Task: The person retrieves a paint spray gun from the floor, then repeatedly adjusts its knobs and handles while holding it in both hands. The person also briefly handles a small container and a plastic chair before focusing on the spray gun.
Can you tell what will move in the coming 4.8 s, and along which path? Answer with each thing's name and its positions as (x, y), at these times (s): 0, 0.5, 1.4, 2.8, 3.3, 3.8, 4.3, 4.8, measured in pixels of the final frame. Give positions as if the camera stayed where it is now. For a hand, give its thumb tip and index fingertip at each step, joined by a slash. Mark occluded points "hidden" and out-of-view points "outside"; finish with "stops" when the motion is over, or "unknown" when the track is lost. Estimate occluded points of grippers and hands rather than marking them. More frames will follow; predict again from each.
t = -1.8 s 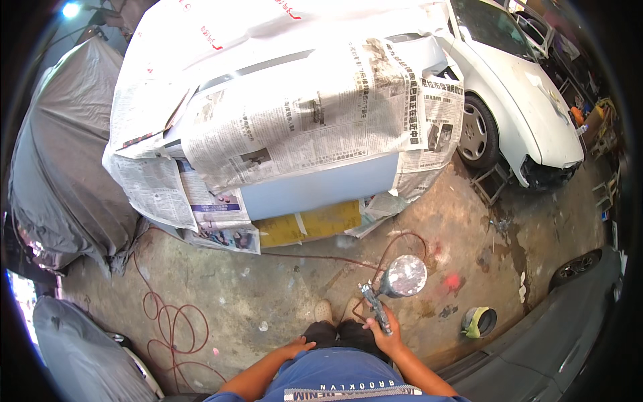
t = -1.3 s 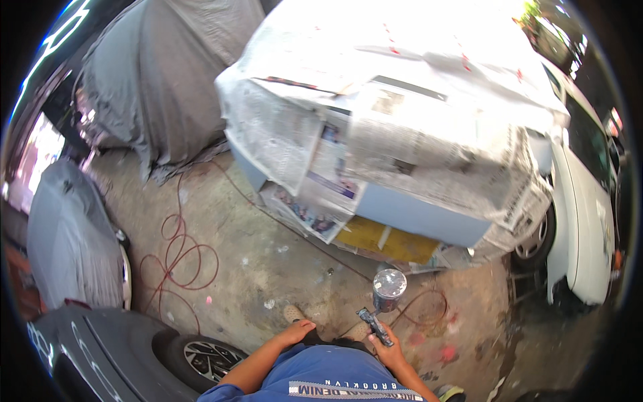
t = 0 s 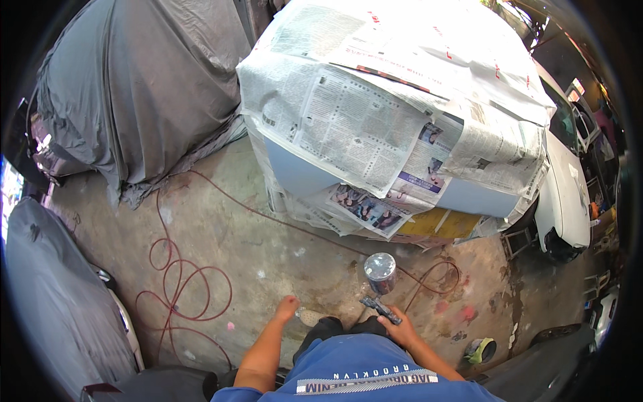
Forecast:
metal paint spray gun with cup: (378, 300) (357, 246) (351, 215) (347, 215) (346, 218) stops
left hand: (300, 302)/(297, 300) (338, 345)/(326, 340) (351, 346)/(339, 346) (343, 343)/(334, 342) stops
right hand: (379, 318)/(382, 309) (356, 265)/(360, 256) (336, 232)/(346, 219) (333, 232)/(343, 221) (333, 234)/(343, 224) stops

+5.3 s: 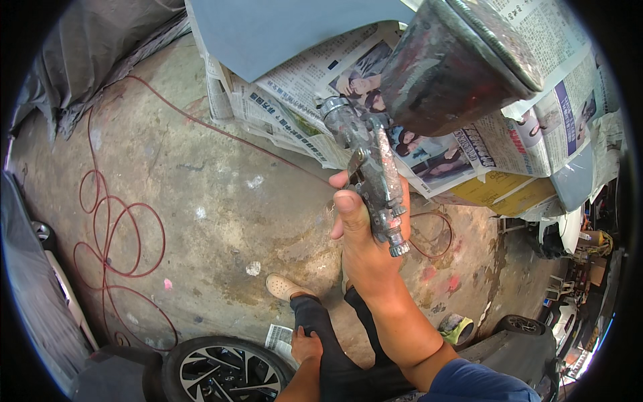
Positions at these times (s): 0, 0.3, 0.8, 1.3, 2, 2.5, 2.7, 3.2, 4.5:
metal paint spray gun with cup: (376, 147) (399, 150) (405, 141) (411, 156) (311, 295) (294, 298) (296, 263) (397, 157) (403, 140)
left hand: (314, 334)/(300, 329) (313, 334)/(300, 329) (313, 334)/(300, 328) (314, 333)/(301, 328) (319, 339)/(306, 335) (322, 344)/(309, 340) (320, 342)/(307, 339) (316, 339)/(304, 334) (317, 337)/(304, 333)
right hand: (334, 196)/(363, 161) (343, 208)/(373, 174) (354, 198)/(380, 167) (371, 210)/(394, 163) (315, 325)/(313, 300) (301, 325)/(301, 303) (298, 301)/(304, 272) (348, 205)/(375, 171) (348, 188)/(377, 154)

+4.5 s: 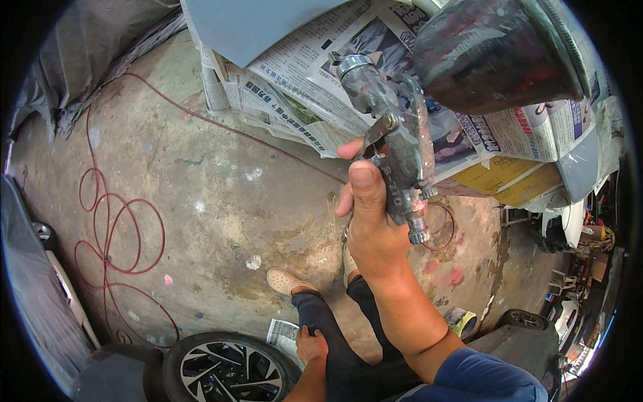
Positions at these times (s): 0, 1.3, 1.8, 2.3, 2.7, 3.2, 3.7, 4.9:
metal paint spray gun with cup: (402, 116) (394, 126) (392, 120) (388, 122) (365, 131) (358, 126) (395, 129) (438, 304)
left hand: (317, 332)/(305, 327) (317, 331)/(304, 327) (317, 331)/(304, 327) (317, 332)/(304, 327) (317, 331)/(304, 327) (317, 331)/(304, 327) (317, 331)/(304, 326) (304, 344)/(291, 339)
right hand: (342, 167)/(374, 133) (342, 182)/(370, 147) (337, 176)/(366, 141) (335, 177)/(364, 143) (325, 182)/(353, 144) (321, 177)/(348, 140) (343, 187)/(368, 152) (429, 327)/(433, 303)

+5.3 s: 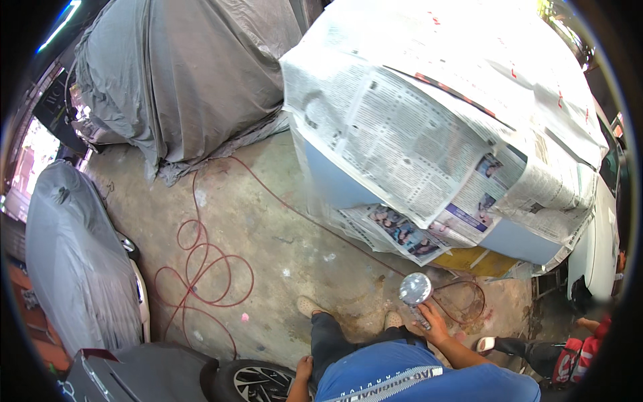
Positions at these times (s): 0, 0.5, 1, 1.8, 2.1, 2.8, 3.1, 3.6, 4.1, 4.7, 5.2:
metal paint spray gun with cup: (416, 306) (418, 307) (407, 306) (382, 324) (379, 331) (438, 392) (466, 383) (463, 367) (462, 381) (464, 370) (445, 369)
left hand: (311, 356)/(311, 356) (253, 266)/(266, 263) (112, 172)/(149, 175) (279, 215)/(288, 215) (318, 266)/(339, 261) (408, 390)/(415, 381) (407, 351)/(410, 340) (386, 362)/(392, 339) (380, 372)/(386, 350) (382, 371)/(384, 349) (385, 366)/(389, 345)
right hand: (412, 326)/(419, 305) (401, 318)/(405, 319) (396, 305)/(398, 308) (360, 318)/(367, 322) (354, 335)/(371, 340) (422, 397)/(442, 393) (453, 388)/(460, 383) (456, 369)/(455, 365) (456, 383)/(456, 381) (463, 376)/(458, 372) (446, 373)/(438, 369)

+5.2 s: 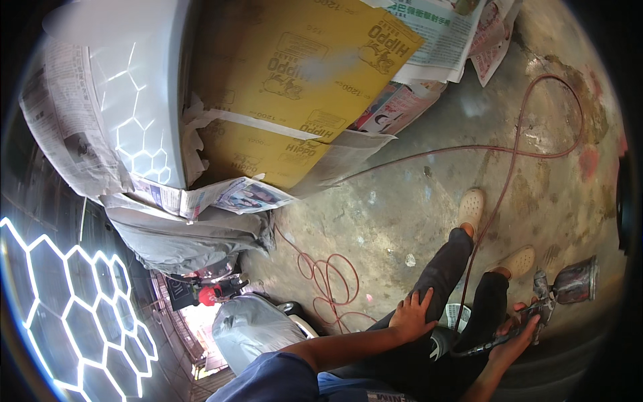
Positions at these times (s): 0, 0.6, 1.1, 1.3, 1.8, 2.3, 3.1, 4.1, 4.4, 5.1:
metal paint spray gun with cup: (546, 298) (551, 323) outside (278, 310) (166, 194) (184, 178) (202, 173) (209, 160) (225, 153) (211, 121)
left hand: (435, 323)/(429, 287) (438, 317)/(429, 289) (395, 400)/(418, 396) (342, 393)/(369, 390) (293, 347)/(325, 336) (294, 328)/(322, 318) (291, 320)/(318, 311) (299, 323)/(331, 312) (303, 328)/(334, 317) (306, 330)/(341, 321)
right hand: (540, 317)/(535, 300) (540, 346)/(521, 330) outside (193, 391)/(244, 364) (113, 297)/(163, 277) (122, 272)/(171, 261) (137, 260)/(193, 242) (127, 274)/(189, 247) (126, 277)/(205, 255) (103, 262)/(190, 247)

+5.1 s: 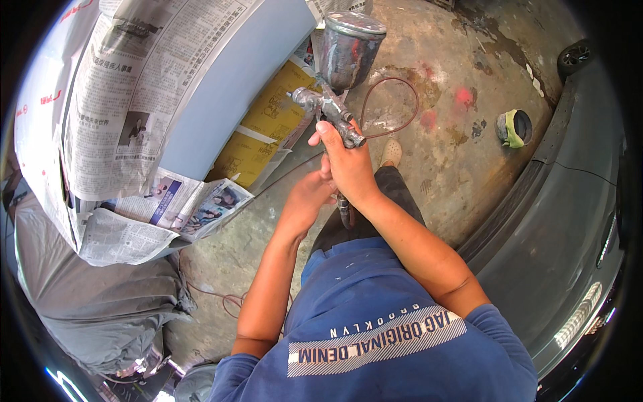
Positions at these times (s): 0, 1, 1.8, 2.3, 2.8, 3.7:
metal paint spray gun with cup: (328, 107) (427, 196) (482, 150) (526, 23) hidden hidden
red air hose: (283, 176) (283, 176) (519, 187) (528, 94) (580, 63) hidden
left hand: (335, 182)/(342, 178) (400, 236)/(391, 216) (485, 140)/(482, 130) (532, 26)/(530, 32) unknown
right hand: (322, 123)/(322, 131) (424, 219)/(432, 197) (520, 214)/(510, 194) (558, 94)/(547, 90) unknown

